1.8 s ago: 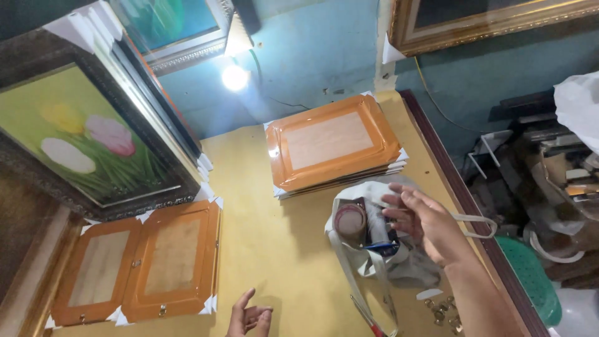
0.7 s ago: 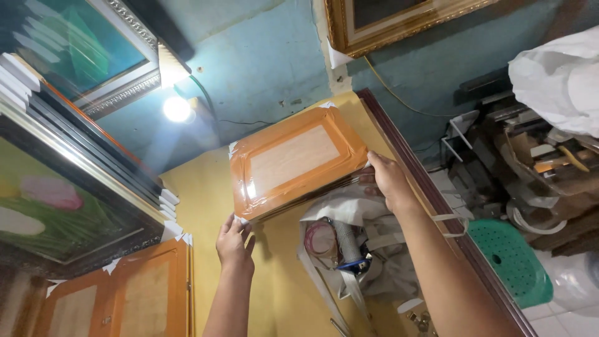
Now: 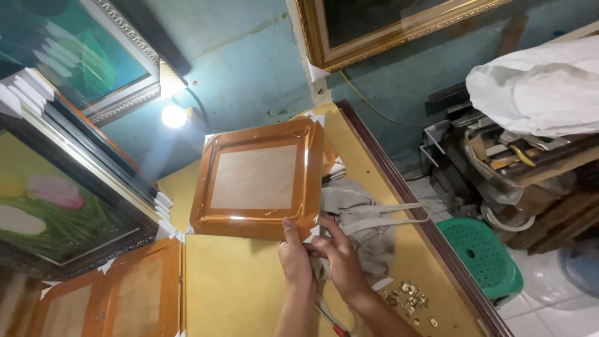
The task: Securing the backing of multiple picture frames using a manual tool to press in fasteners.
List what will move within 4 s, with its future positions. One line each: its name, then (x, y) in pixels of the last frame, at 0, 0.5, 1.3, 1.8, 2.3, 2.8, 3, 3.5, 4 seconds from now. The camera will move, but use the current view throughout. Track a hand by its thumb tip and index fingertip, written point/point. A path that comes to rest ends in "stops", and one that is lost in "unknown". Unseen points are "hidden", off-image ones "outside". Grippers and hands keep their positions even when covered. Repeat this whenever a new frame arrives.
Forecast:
orange-taped picture frame: (256, 178) (284, 193) (330, 262) (257, 298) outside outside outside outside outside
left hand: (284, 219)/(312, 229) (253, 253)/(275, 258) (260, 312)/(278, 301) outside outside outside outside outside outside/(198, 328)
right hand: (322, 233)/(309, 219) (373, 211)/(357, 219) (381, 243)/(366, 246) (306, 300)/(302, 301) outside outside outside outside (280, 333)/(277, 324)

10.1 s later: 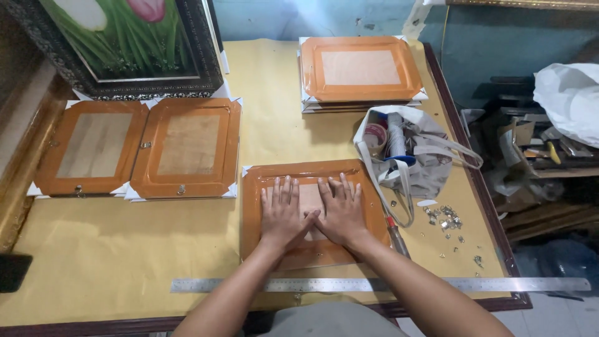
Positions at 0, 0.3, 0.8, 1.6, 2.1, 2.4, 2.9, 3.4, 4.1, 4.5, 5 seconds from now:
long steel ruler: (379, 285) (379, 285) (379, 285) (379, 285) (379, 285) (379, 285) (379, 285) (379, 285) (379, 285) (380, 285) (395, 242)
screwdriver with clear and red handle: (392, 227) (392, 227) (392, 227) (392, 227) (392, 227) (392, 227) (392, 227) (392, 227) (404, 219) stops
left hand: (318, 212)/(297, 181) (314, 211)/(296, 182) (310, 209)/(295, 185) (310, 212)/(296, 189) (310, 211)/(293, 183) (299, 215)/(289, 197) (311, 234)/(295, 208) (314, 260)/(311, 264) (319, 293)/(328, 272) (325, 293)/(335, 275) (270, 265)/(265, 260)
right hand: (316, 215)/(319, 180) (314, 213)/(319, 181) (311, 212)/(319, 183) (311, 215)/(319, 185) (309, 215)/(319, 186) (316, 212)/(322, 189) (341, 206)/(334, 201) (340, 279)/(335, 272) (397, 246)/(391, 231) (353, 286)/(355, 284) (390, 242)/(391, 241)

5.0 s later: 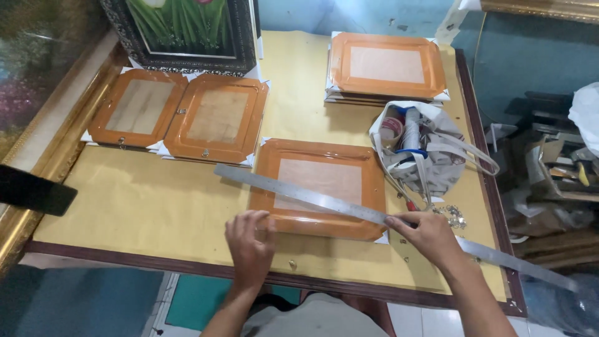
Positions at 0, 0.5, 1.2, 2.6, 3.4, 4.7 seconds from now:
long steel ruler: (393, 222) (403, 231) (408, 237) (405, 240) (408, 245) (404, 242)
left hand: (272, 219)/(269, 215) (264, 214)/(233, 218) stops
right hand: (388, 219)/(390, 222) (396, 229)/(401, 225) (400, 226)/(405, 232) (372, 248)/(373, 230) (374, 253)/(376, 235) (400, 214)/(398, 197)

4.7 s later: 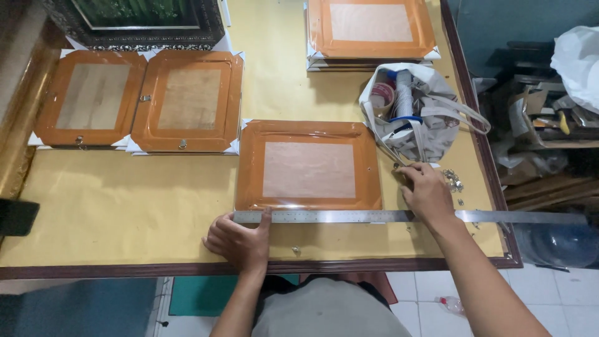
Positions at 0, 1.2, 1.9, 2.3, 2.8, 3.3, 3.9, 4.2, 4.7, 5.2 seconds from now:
screwdriver with clear and red handle: (408, 171) (416, 160) (394, 175) (380, 198) (351, 222) (354, 190) (346, 191) stops
right hand: (401, 187)/(398, 170) (427, 163)/(423, 151) (372, 168)/(371, 157) (360, 183)/(353, 175) (326, 212)/(320, 198) (329, 183)/(325, 174) (323, 197)/(321, 196) stops

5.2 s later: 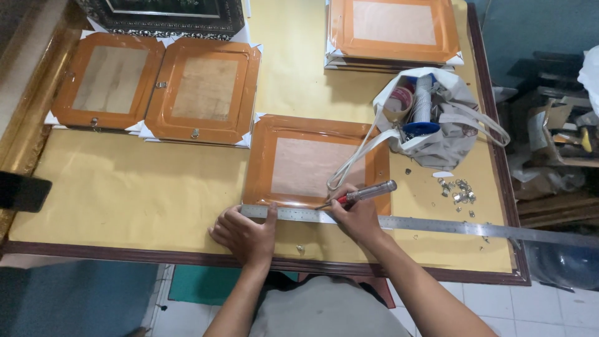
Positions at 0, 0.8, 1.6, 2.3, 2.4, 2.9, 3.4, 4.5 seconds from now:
screwdriver with clear and red handle: (356, 196) (354, 198) (355, 197) (357, 195) (358, 195) (358, 196) (358, 196) (377, 191)
left hand: (273, 205)/(240, 210) (273, 206)/(239, 210) (273, 206)/(239, 210) (274, 205)/(239, 210) (275, 206)/(239, 210) (274, 205)/(239, 210) (274, 205)/(238, 209) (322, 227)/(320, 209)
right hand: (330, 201)/(329, 199) (327, 200)/(327, 197) (331, 200)/(330, 198) (333, 199)/(334, 197) (333, 200)/(333, 198) (333, 198)/(332, 197) (334, 199)/(333, 198) (352, 182)/(350, 175)

